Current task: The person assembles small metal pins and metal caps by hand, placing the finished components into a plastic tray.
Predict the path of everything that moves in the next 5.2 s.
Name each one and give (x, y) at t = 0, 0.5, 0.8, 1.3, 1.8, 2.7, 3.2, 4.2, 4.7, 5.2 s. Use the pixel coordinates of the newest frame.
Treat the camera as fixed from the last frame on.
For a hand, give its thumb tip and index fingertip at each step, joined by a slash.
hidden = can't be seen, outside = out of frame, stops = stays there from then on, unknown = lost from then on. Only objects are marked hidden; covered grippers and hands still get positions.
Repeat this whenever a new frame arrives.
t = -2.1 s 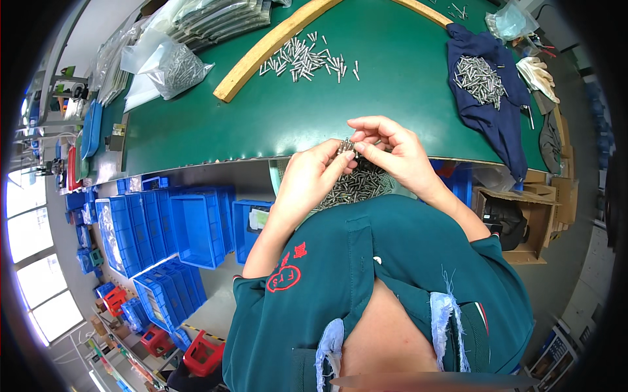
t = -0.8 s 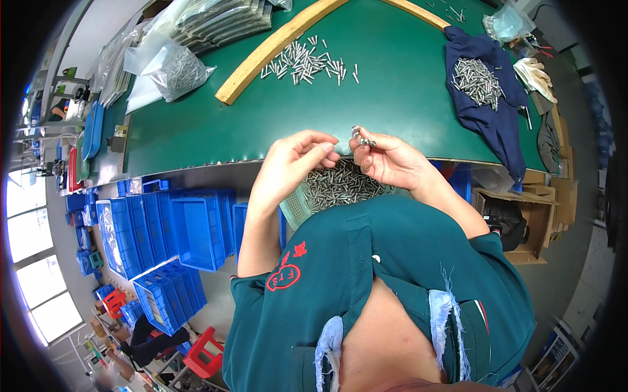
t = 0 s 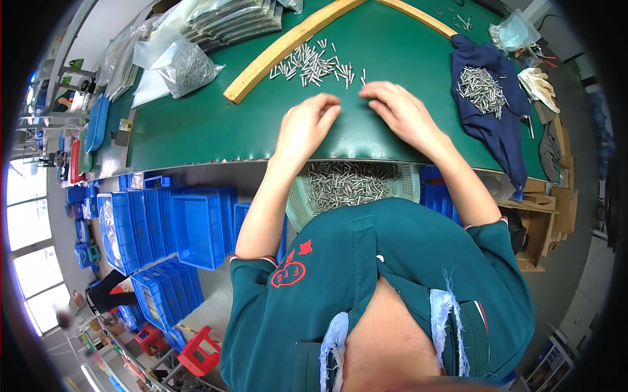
small bunch of metal pins: hidden (359, 92) (354, 106) (349, 112) (343, 121) (344, 123) (358, 155) (356, 141) stops
left hand: (338, 109)/(335, 103) (353, 96)/(351, 88) (348, 110)/(349, 100) (337, 127)/(339, 120) (335, 128)/(335, 115) (330, 126)/(334, 96) (350, 156)/(367, 164) (356, 144)/(367, 146) stops
right hand: (373, 103)/(366, 95) (379, 94)/(381, 90) (368, 107)/(367, 98) (356, 107)/(353, 101) (352, 126)/(347, 113) (343, 131)/(345, 116) (363, 158)/(363, 149) (371, 144)/(359, 120) stops

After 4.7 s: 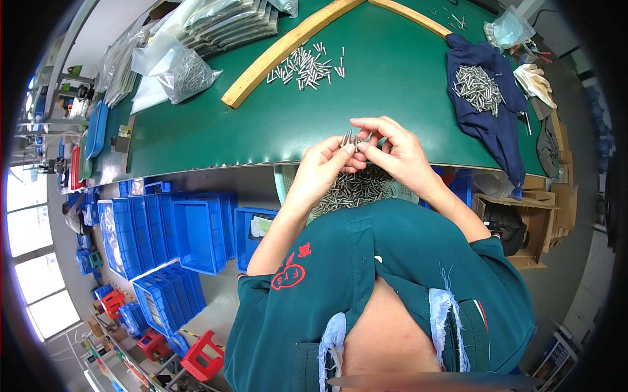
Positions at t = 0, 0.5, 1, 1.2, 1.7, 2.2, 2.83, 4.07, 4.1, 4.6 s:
left hand: (350, 145)/(360, 145) (350, 144)/(360, 146) (350, 143)/(358, 144) (351, 145)/(358, 146) (332, 134)/(343, 136) (350, 153)/(358, 158) (352, 158)/(360, 165) (294, 103)/(289, 94) (296, 100)/(289, 90) (334, 97)/(327, 79)
right hand: (368, 148)/(355, 122) (366, 149)/(354, 124) (359, 144)/(351, 123) (359, 143)/(350, 125) (374, 135)/(359, 128) (358, 149)/(352, 143) (359, 150)/(353, 147) (355, 117)/(353, 112) (353, 112)/(352, 103) (350, 92)/(349, 85)

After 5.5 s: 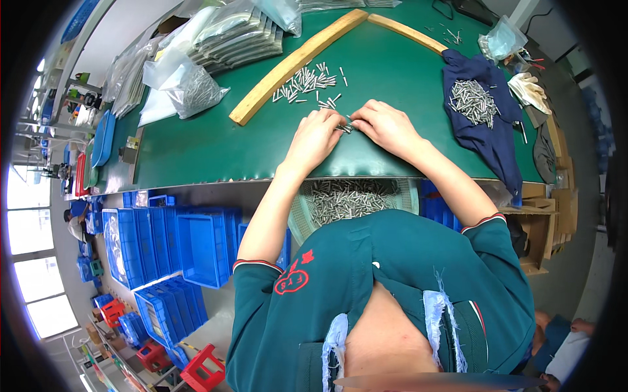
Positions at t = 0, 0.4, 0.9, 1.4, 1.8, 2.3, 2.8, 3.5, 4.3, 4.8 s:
small bunch of metal pins: (345, 126) (334, 135) (338, 141) (353, 154) (350, 156) (346, 159) (354, 160) (352, 161) (356, 157) (356, 163)
left hand: (341, 133)/(344, 124) (326, 135)/(323, 131) (332, 150)/(334, 139) (348, 160)/(348, 146) (347, 164)/(345, 151) (336, 166)/(336, 156) (337, 180)/(341, 172) (343, 178)/(343, 170) (332, 140)/(328, 137) (348, 183)/(356, 185)
right hand: (357, 124)/(358, 118) (344, 144)/(342, 131) (343, 151)/(342, 137) (365, 159)/(362, 149) (366, 160)/(366, 152) (349, 163)/(346, 152) (360, 162)/(360, 155) (357, 164)/(359, 156) (358, 162)/(358, 151) (363, 164)/(360, 158)

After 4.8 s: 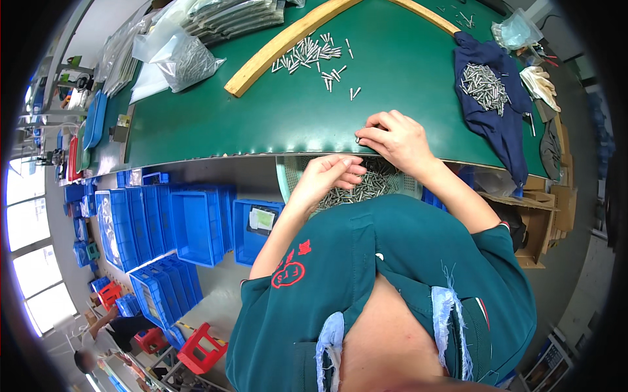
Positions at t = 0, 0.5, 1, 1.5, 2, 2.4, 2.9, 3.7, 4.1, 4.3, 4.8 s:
small bunch of metal pins: (359, 139) (364, 152) (365, 151) (368, 124) (369, 127) (368, 130) (366, 133) hidden hidden hidden hidden
small bunch of metal pins: hidden hidden hidden hidden hidden hidden hidden hidden hidden (351, 102) (357, 116)
left hand: (350, 159)/(358, 162) (360, 153)/(376, 160) (363, 154)/(376, 161) (365, 125)/(375, 129) (364, 133)/(371, 134) (364, 138)/(371, 137) (363, 138)/(371, 147) (328, 108)/(334, 110) (342, 100)/(351, 89) (343, 104)/(345, 96) (348, 123)/(347, 117)
right hand: (367, 141)/(364, 134) (374, 157)/(364, 145) (378, 157)/(365, 139) (374, 129)/(365, 106) (377, 131)/(371, 99) (375, 130)/(364, 116) (372, 130)/(363, 122) (361, 159)/(355, 161) (371, 143)/(364, 136) (375, 133)/(373, 122) (362, 122)/(362, 108)

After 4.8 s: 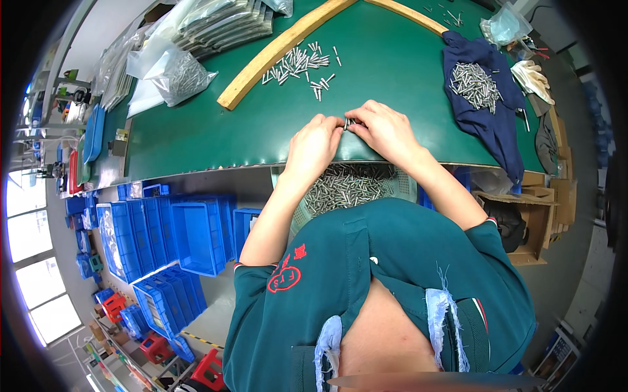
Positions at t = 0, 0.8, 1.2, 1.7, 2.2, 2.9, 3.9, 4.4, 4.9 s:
small bunch of metal pins: (347, 123) (356, 161) (364, 164) (358, 158) (358, 158) (355, 156) hidden hidden hidden
small bunch of metal pins: hidden hidden hidden hidden hidden hidden (317, 89) (352, 116) (341, 123)
left hand: (339, 131)/(338, 125) (353, 161)/(369, 164) (360, 161)/(371, 168) (359, 163)/(365, 165) (358, 163)/(366, 165) (356, 163)/(359, 168) (319, 103)/(305, 97) (347, 121)/(347, 111) (332, 128)/(333, 119)
right hand: (353, 129)/(352, 115) (363, 163)/(362, 156) (364, 171)/(364, 161) (364, 166)/(356, 151) (368, 160)/(355, 140) (365, 157)/(351, 138) (362, 145)/(356, 137) (363, 120)/(361, 109) (359, 127)/(355, 120)

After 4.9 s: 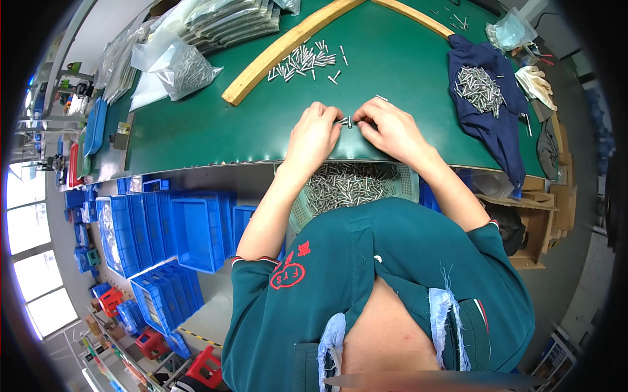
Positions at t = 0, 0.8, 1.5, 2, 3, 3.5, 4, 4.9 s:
small bunch of metal pins: (345, 122) (356, 136) (359, 163) (356, 159) (374, 145) hidden hidden hidden
left hand: (337, 126)/(338, 117) (346, 166)/(358, 170) (364, 165)/(370, 172) (363, 162)/(369, 168) (336, 151)/(344, 147) (307, 165)/(314, 158) (289, 198)/(275, 187) (294, 190)/(283, 178)
right hand: (363, 126)/(360, 119) (357, 143)/(357, 134) (369, 164)/(361, 153) (374, 156)/(363, 153) (376, 134)/(365, 136) (385, 173)/(375, 173) (409, 171)/(416, 157) (409, 168)/(414, 158)

